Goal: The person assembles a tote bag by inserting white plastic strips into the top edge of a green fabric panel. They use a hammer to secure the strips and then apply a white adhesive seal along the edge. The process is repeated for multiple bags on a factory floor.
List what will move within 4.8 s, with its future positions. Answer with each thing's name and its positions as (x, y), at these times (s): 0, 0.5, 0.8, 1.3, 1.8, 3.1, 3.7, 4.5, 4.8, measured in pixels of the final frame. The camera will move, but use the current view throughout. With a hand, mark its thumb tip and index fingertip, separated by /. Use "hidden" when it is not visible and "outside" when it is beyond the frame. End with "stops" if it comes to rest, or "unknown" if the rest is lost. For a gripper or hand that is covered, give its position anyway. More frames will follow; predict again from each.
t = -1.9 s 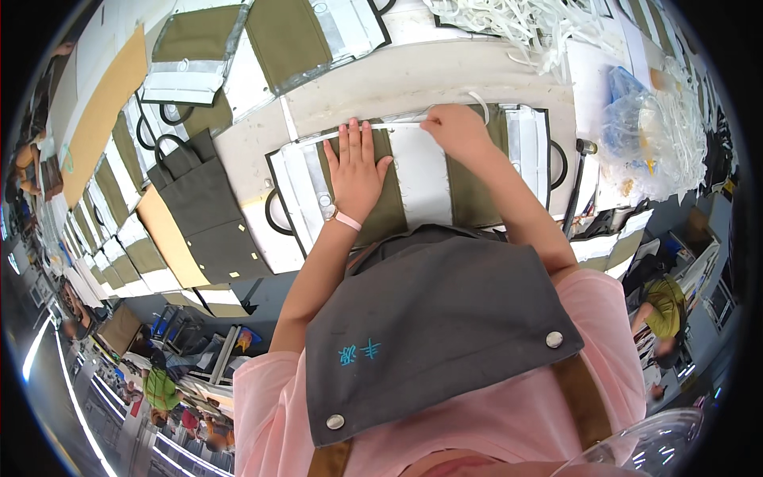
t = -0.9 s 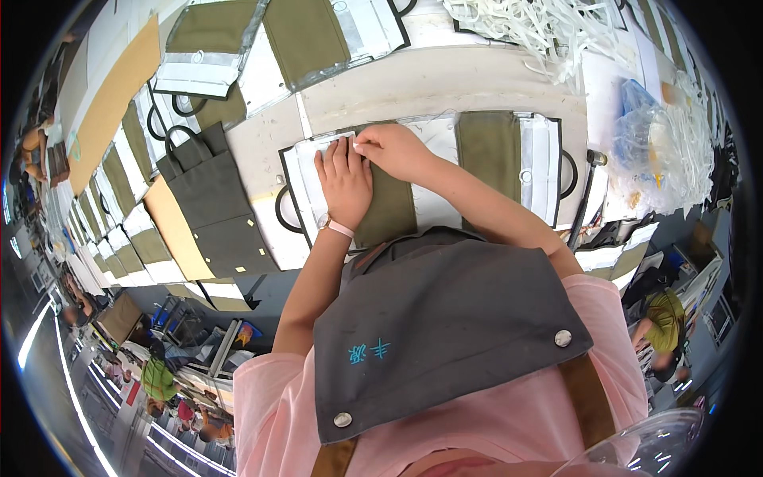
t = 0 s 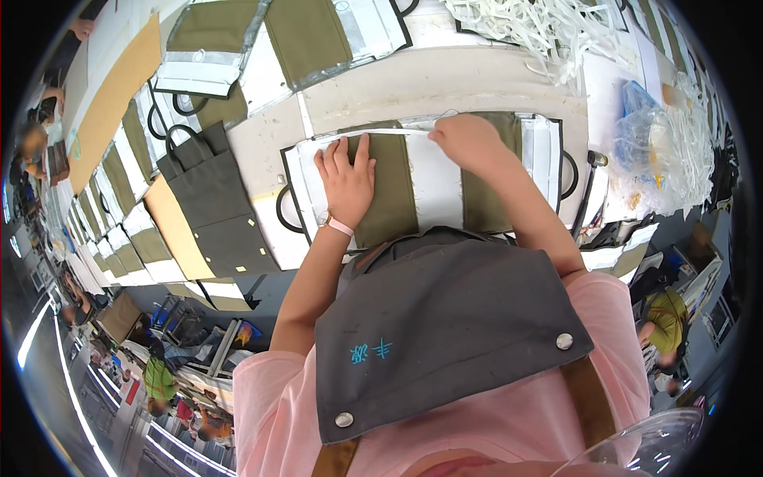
white tape backing strip: (415, 132) (403, 136) (468, 132) (469, 137) (470, 137) hidden hidden hidden hidden
right hand: (431, 135)/(444, 140) (394, 136)/(409, 132) (396, 128)/(407, 132) (400, 124)/(408, 126) (399, 123)/(408, 124) (446, 118)/(455, 119) (459, 118)/(467, 119) (475, 118)/(485, 122) (474, 118)/(483, 121)

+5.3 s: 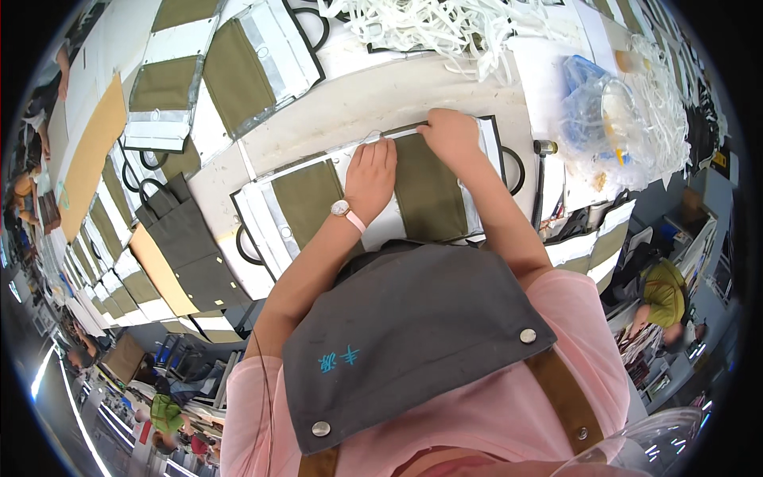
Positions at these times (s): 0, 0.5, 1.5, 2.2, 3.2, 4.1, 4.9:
right hand: (418, 128)/(429, 130) (437, 127)/(449, 129) (457, 132)/(463, 135) (468, 125)/(474, 127) (462, 148)/(460, 123) (451, 117)/(449, 91) (447, 154)/(448, 127)

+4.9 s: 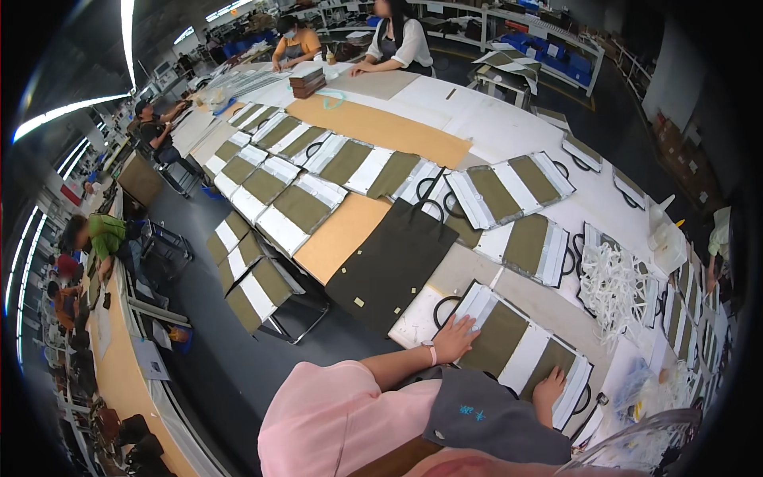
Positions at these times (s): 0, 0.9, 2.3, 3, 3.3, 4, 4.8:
left hand: (469, 347)/(478, 329) (483, 337)/(493, 314) (476, 323)/(480, 297) (471, 318)/(477, 297) (466, 312)/(474, 299) (462, 295)/(470, 290) (467, 304)/(475, 289)
right hand: (545, 381)/(557, 367) (514, 335)/(517, 320) (488, 303)/(487, 301) (479, 300)/(480, 297) (473, 299)/(473, 295) (478, 305)/(476, 300) (481, 307)/(479, 301)

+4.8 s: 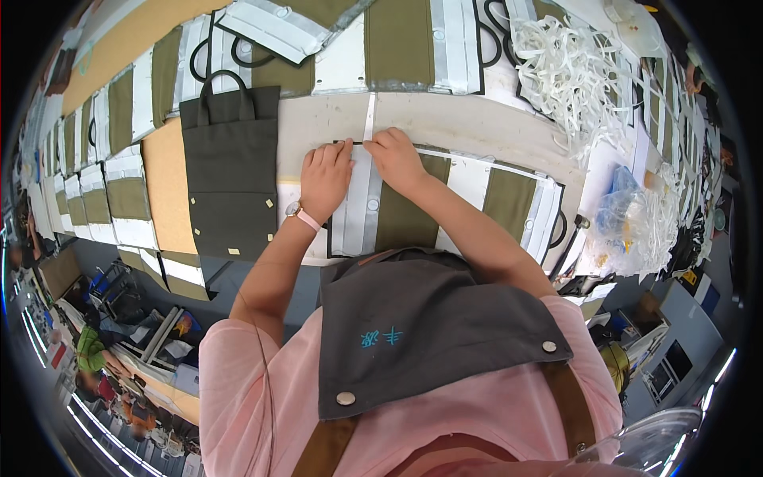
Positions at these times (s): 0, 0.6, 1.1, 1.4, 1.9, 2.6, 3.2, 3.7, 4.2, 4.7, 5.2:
left hand: (351, 163)/(351, 139) (359, 165)/(355, 140) (367, 172)/(371, 149) (370, 169)/(371, 146) (370, 169)/(367, 144) (378, 171)/(381, 148) (376, 167)/(372, 142) (389, 172)/(386, 144) (396, 176)/(398, 150) (396, 175)/(395, 149) (395, 175)/(391, 148)
right hand: (374, 155)/(367, 148) (374, 155)/(366, 147) (383, 145)/(380, 139) (379, 141)/(378, 138) (388, 161)/(383, 153) (391, 141)/(392, 141) (396, 159)/(390, 147) (410, 145)/(409, 141) (406, 146)/(404, 143) (413, 162)/(404, 155) (409, 162)/(401, 154)

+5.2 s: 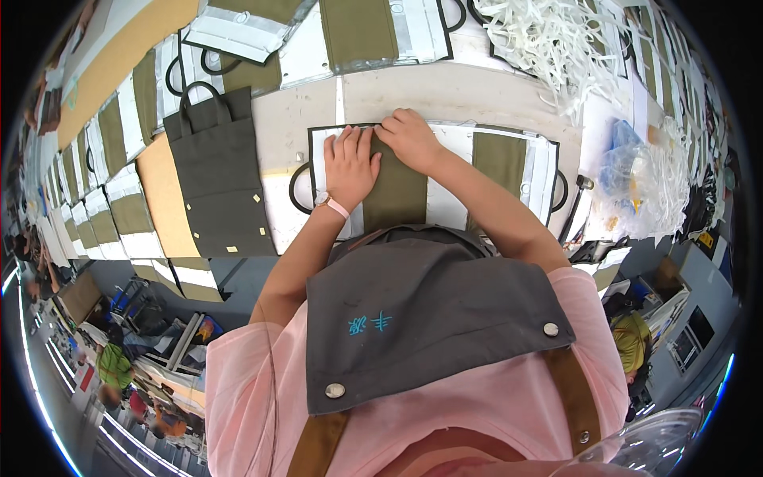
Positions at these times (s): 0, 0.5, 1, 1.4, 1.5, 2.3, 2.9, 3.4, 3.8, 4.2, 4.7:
left hand: (377, 155)/(369, 128) (374, 153)/(366, 126) (372, 151)/(373, 126) (382, 157)/(382, 130) (382, 157)/(381, 129) (382, 156)/(382, 130) (376, 151)/(377, 127) (393, 157)/(396, 130) (393, 155)/(396, 128) (392, 155)/(397, 128) (379, 149)/(379, 123)
right hand: (390, 140)/(380, 133) (385, 142)/(377, 132) (398, 126)/(395, 121) (397, 128)/(396, 124) (390, 132)/(389, 128) (399, 139)/(397, 135) (401, 142)/(400, 138) (409, 126)/(404, 122) (416, 135)/(410, 130) stops

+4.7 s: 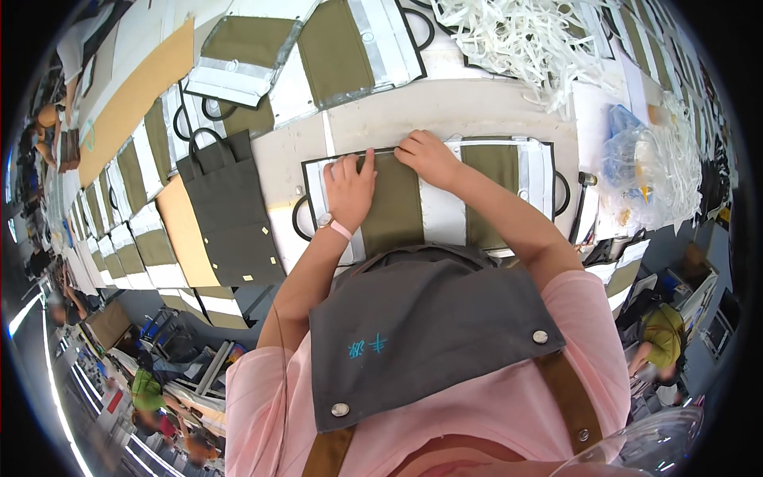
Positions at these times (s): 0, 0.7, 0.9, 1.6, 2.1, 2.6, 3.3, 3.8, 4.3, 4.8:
left hand: (374, 175)/(370, 150) (404, 178)/(400, 152) (404, 179)/(400, 152) (392, 177)/(386, 149) (410, 173)/(407, 146) (424, 162)/(422, 142) (420, 164)/(422, 144) (416, 174)/(427, 159) (428, 168)/(443, 153) (427, 166)/(441, 146)
right hand: (407, 162)/(400, 157) (409, 144)/(407, 145) (413, 154)/(408, 150) (420, 155)/(412, 141) (433, 155)/(427, 142) (440, 154)/(433, 147) (436, 156)/(430, 147) (448, 155)/(443, 148) (456, 147)/(459, 145) (467, 163)/(459, 152)

